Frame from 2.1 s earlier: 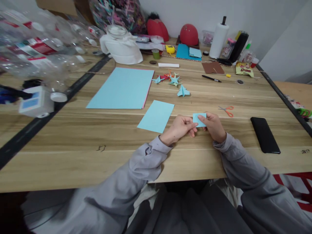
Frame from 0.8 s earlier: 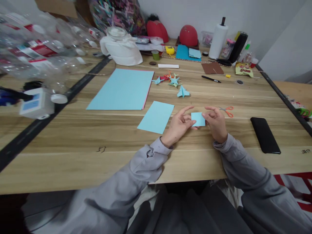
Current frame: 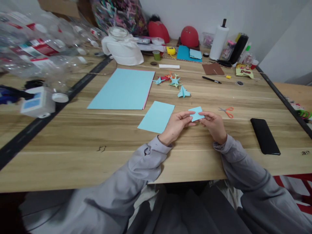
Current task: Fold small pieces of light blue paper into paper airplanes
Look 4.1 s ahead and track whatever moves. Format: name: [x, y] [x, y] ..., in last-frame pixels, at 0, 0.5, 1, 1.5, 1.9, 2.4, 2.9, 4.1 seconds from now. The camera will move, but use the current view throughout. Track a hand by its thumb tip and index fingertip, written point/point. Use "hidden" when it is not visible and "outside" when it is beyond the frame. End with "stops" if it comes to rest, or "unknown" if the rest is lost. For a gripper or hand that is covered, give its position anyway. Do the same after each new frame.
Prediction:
left hand: [196, 118]/[196, 114] [196, 120]/[196, 114] [195, 119]/[193, 116] [198, 119]/[194, 117] [200, 123]/[191, 117] [200, 124]/[193, 118] [202, 125]/[199, 128] [201, 128]/[201, 126]
right hand: [198, 119]/[198, 115] [196, 121]/[196, 119] [195, 122]/[196, 119] [199, 116]/[201, 118] [199, 116]/[203, 116] [199, 116]/[204, 116] [195, 120]/[204, 117] [200, 114]/[201, 122]

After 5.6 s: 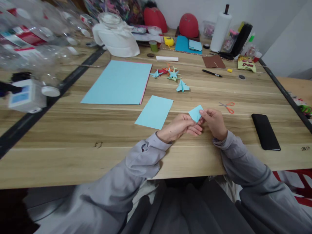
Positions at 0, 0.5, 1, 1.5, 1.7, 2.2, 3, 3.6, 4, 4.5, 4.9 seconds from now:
left hand: [200, 124]/[200, 127] [203, 122]/[200, 126] [203, 126]/[202, 126] [204, 125]/[202, 125] [203, 119]/[202, 123] [203, 120]/[200, 123] [200, 122]/[199, 124] [198, 118]/[202, 123] [199, 120]/[200, 124] [201, 122]/[201, 125] [200, 128]/[204, 123]
right hand: [198, 110]/[200, 118] [198, 110]/[200, 119] [199, 110]/[200, 118] [199, 110]/[201, 119] [197, 112]/[200, 120] [203, 106]/[202, 120] [194, 115]/[200, 123] [198, 112]/[203, 121] [196, 113]/[202, 121] [196, 112]/[202, 120] [199, 110]/[205, 119]

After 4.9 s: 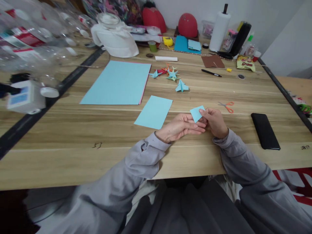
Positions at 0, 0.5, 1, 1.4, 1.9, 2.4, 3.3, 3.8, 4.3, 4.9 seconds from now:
left hand: [200, 128]/[204, 122] [201, 119]/[200, 124] [201, 120]/[198, 125] [200, 119]/[197, 124] [200, 117]/[192, 125] [202, 114]/[190, 125] [201, 121]/[195, 124] [200, 113]/[193, 123] [203, 120]/[195, 127] [194, 108]/[188, 116]
right hand: [199, 109]/[205, 119] [196, 113]/[202, 121] [192, 115]/[198, 122] [193, 115]/[203, 121] [198, 109]/[203, 121] [198, 108]/[203, 120] [192, 118]/[201, 122] [198, 110]/[205, 119] [195, 113]/[199, 120] [191, 119]/[196, 121]

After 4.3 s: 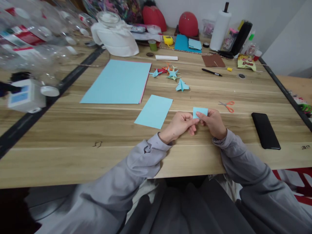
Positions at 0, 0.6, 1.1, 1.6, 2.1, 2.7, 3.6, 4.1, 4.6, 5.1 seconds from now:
small light blue folded paper: [200, 112] [197, 112] [198, 110] [193, 111] [195, 114] [194, 115] [195, 114] [193, 116] stops
left hand: [203, 120]/[195, 126] [195, 107]/[188, 115] [197, 112]/[192, 113] [193, 110]/[188, 111] [197, 110]/[191, 112] [197, 110]/[192, 111] [193, 108]/[191, 112] [194, 105]/[191, 114] [197, 109]/[194, 114] [198, 109]/[193, 117]
right hand: [195, 113]/[200, 119] [192, 118]/[196, 120] [193, 115]/[196, 119] [195, 112]/[197, 107] [195, 114]/[195, 110] [194, 116]/[191, 109] [194, 115]/[191, 110] [196, 117]/[191, 117] [195, 114]/[198, 116] [192, 117]/[194, 116]

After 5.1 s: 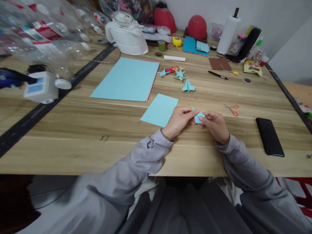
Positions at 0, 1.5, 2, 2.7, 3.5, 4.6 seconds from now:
small light blue folded paper: [199, 118] [197, 121] [198, 121] [197, 121] [198, 122] [206, 122]
left hand: [203, 111]/[198, 118] [201, 109]/[193, 121] [203, 111]/[195, 119] [202, 113]/[196, 120] [205, 113]/[197, 119] [206, 122]/[204, 126]
right hand: [198, 118]/[199, 118] [196, 120]/[198, 123] [199, 115]/[199, 122] [197, 116]/[199, 124] [196, 117]/[200, 124] [204, 109]/[205, 120]

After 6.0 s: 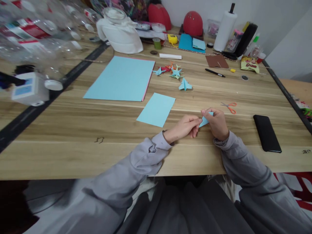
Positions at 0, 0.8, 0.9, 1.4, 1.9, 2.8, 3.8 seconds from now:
small light blue folded paper: [205, 120] [204, 114] [204, 115] [201, 112] [203, 114] [200, 114] [197, 109]
left hand: [205, 120]/[198, 129] [206, 118]/[198, 131] [206, 119]/[197, 132] [206, 117]/[201, 125] [207, 120]/[198, 130] [204, 116]/[197, 122] [198, 110]/[193, 110]
right hand: [200, 110]/[204, 118] [200, 111]/[203, 120] [201, 109]/[204, 120] [199, 110]/[204, 122] [199, 112]/[202, 120] [200, 110]/[204, 118] [192, 119]/[198, 121]

